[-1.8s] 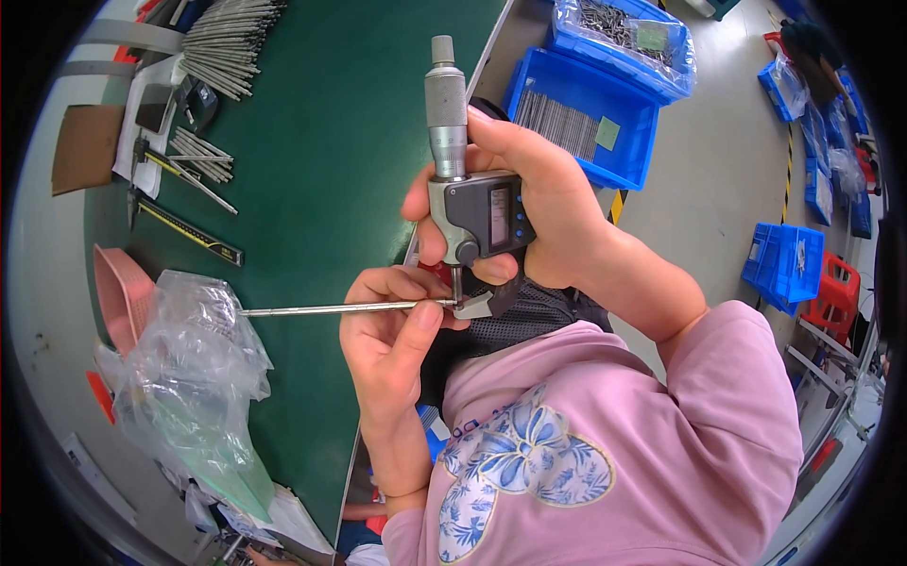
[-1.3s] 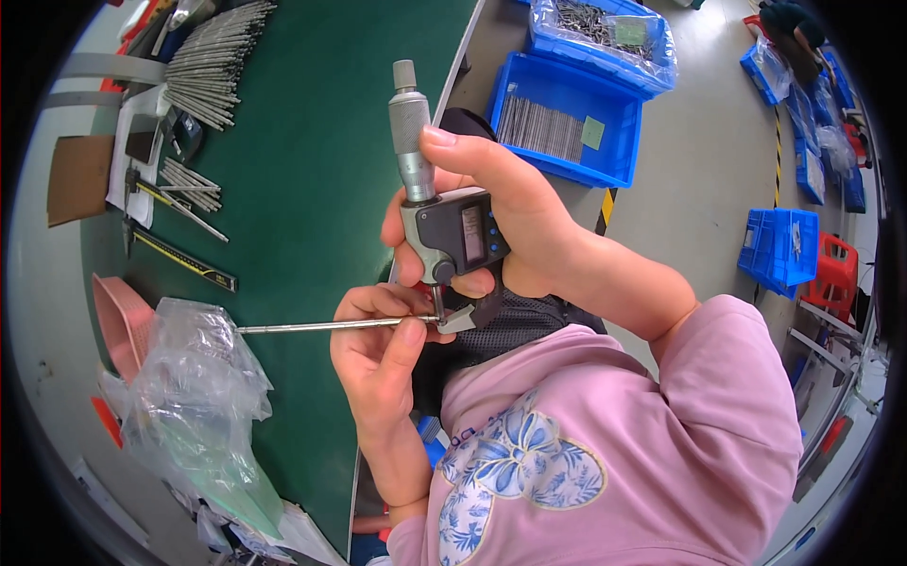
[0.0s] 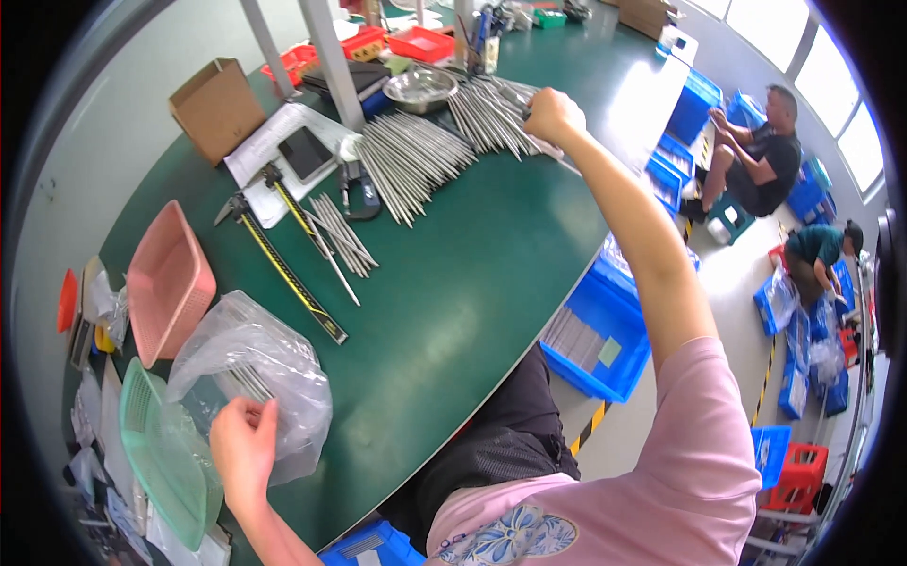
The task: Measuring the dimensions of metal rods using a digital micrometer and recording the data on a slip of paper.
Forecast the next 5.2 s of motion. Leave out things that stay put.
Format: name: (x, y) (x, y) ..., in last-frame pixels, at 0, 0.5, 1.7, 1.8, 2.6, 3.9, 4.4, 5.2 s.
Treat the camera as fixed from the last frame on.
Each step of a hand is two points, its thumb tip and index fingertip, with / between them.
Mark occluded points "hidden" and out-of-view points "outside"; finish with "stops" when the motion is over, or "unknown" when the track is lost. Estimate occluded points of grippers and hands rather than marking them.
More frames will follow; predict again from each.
digital micrometer: (533, 110) (541, 108) (563, 193) (562, 214) (551, 364) (539, 367) stops
thin metal rod: hidden hidden (301, 486) (313, 489) (438, 406) (442, 400) stops
left hand: (267, 407)/(260, 420) (284, 370)/(268, 377) (367, 492)/(371, 490) (413, 494)/(416, 488) (506, 423)/(511, 414) (485, 413)/(482, 403) stops
right hand: (535, 124)/(537, 116) (531, 123)/(539, 105) (552, 164)/(541, 185) (561, 177)/(538, 205) (576, 305)/(527, 354) (567, 306)/(509, 362) (564, 305)/(515, 352) (564, 300)/(507, 354)

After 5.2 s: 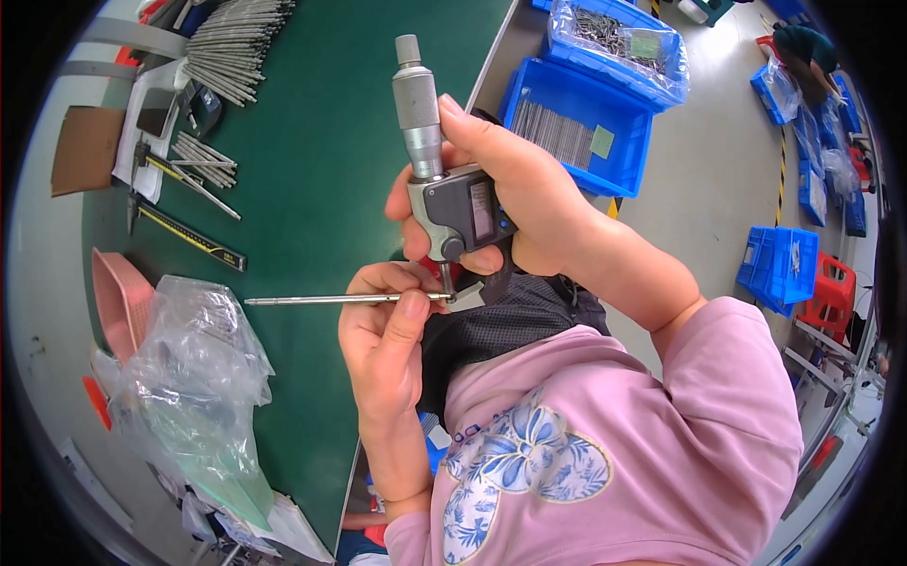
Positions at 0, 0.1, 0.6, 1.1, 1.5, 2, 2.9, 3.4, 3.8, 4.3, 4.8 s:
digital micrometer: (444, 201) (444, 200) (442, 198) (438, 205) (445, 255) outside outside (394, 55) (470, 191) (478, 187) (469, 195)
thin metal rod: (347, 299) (345, 302) (347, 308) (343, 301) (359, 264) outside hidden hidden hidden hidden hidden
thin metal rod: hidden hidden hidden hidden hidden hidden hidden (221, 489) (312, 324) (340, 297) (342, 305)
left hand: (414, 295)/(410, 278) (413, 298)/(409, 280) (420, 309)/(411, 285) (409, 292)/(408, 280) (474, 290)/(410, 226) (228, 467)/(213, 444) (228, 329)/(229, 344) (237, 507)/(254, 490) (377, 309)/(391, 292) (397, 288)/(410, 275) (394, 299)/(404, 282)
right hand: (452, 85)/(401, 198) (449, 99)/(404, 199) (440, 101)/(406, 211) (432, 99)/(400, 217) (442, 290)/(417, 256) outside outside (361, 18)/(350, 54) (486, 68)/(420, 181) (492, 82)/(430, 185) (488, 75)/(416, 201)

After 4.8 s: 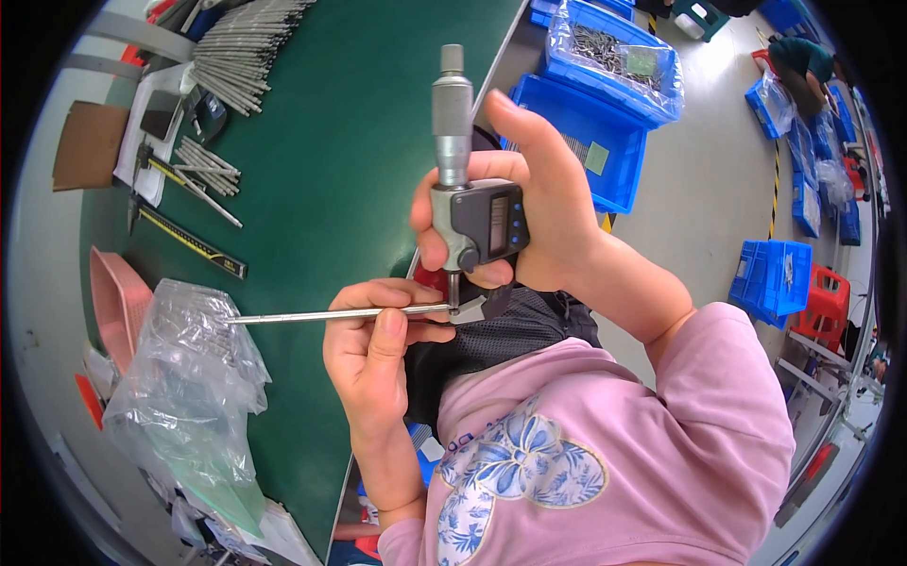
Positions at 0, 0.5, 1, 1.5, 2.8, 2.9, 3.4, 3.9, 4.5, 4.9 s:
digital micrometer: (468, 212) (455, 216) (455, 216) (451, 221) (444, 221) (446, 221) (448, 217) (442, 222) stops
left hand: (393, 309)/(402, 293) (404, 307)/(393, 291) (412, 317)/(396, 301) (424, 316)/(403, 299) (412, 309)/(401, 296) (417, 312)/(405, 298) (422, 323)/(402, 300) (411, 310)/(402, 301) (414, 325)/(399, 304) (416, 327)/(402, 305)
right hand: (489, 97)/(417, 216) (478, 106)/(420, 215) (467, 116)/(421, 211) (455, 123)/(415, 230) (448, 126)/(400, 227) (451, 124)/(402, 216) (449, 131)/(411, 230) (444, 126)/(402, 231) (450, 124)/(400, 227) (447, 129)/(405, 237)

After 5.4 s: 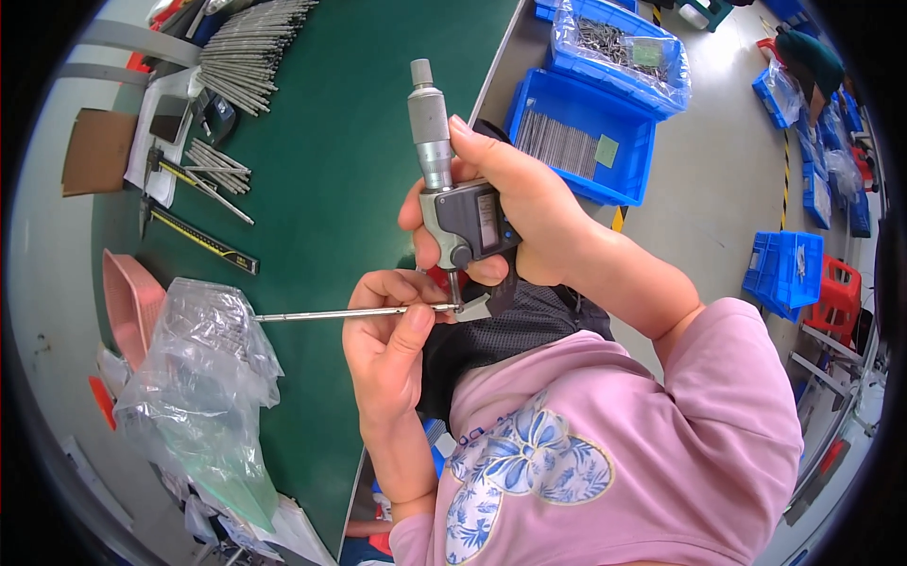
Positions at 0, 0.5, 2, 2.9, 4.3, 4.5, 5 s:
digital micrometer: (453, 212) (453, 215) outside outside (467, 213) (454, 218) (444, 224)
thin metal rod: (356, 313) (356, 317) outside hidden hidden hidden hidden
left hand: (423, 307)/(411, 295) (430, 316)/(411, 297) (196, 470)/(201, 463) (236, 334)/(241, 353) (342, 330)/(350, 305) (340, 332)/(347, 305) (387, 316)/(375, 297)
right hand: (461, 114)/(414, 209) (450, 121)/(416, 227) outside outside (469, 111)/(423, 216) (453, 114)/(409, 220) (445, 112)/(405, 220)

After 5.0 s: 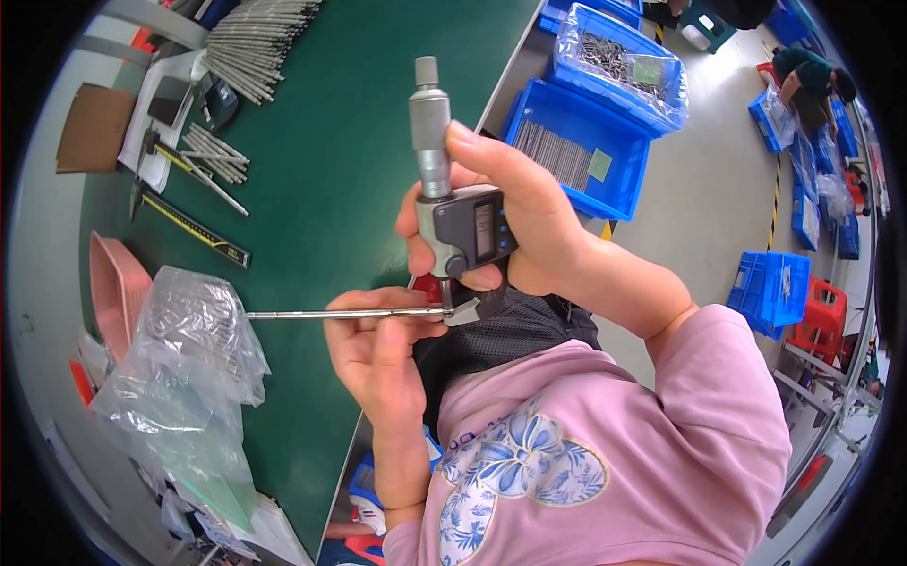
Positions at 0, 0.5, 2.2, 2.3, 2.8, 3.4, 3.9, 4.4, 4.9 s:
left hand: (384, 314)/(372, 294) (413, 300)/(386, 287) (409, 305)/(391, 285) (408, 302)/(392, 285) (414, 315)/(396, 286) (418, 311)/(402, 287) (424, 317)/(404, 289) (419, 308)/(402, 288) (426, 322)/(406, 294)

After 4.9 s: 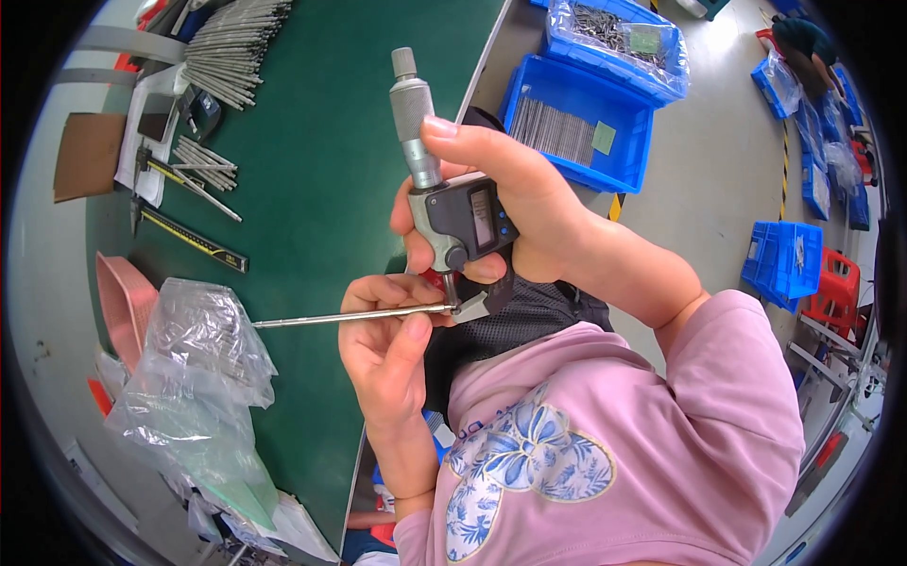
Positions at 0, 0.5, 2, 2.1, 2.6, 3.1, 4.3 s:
right hand: (435, 114)/(406, 225) (449, 114)/(414, 225) (441, 116)/(400, 225) (445, 112)/(402, 213) (436, 120)/(405, 230) (464, 109)/(406, 217) (455, 117)/(407, 224)

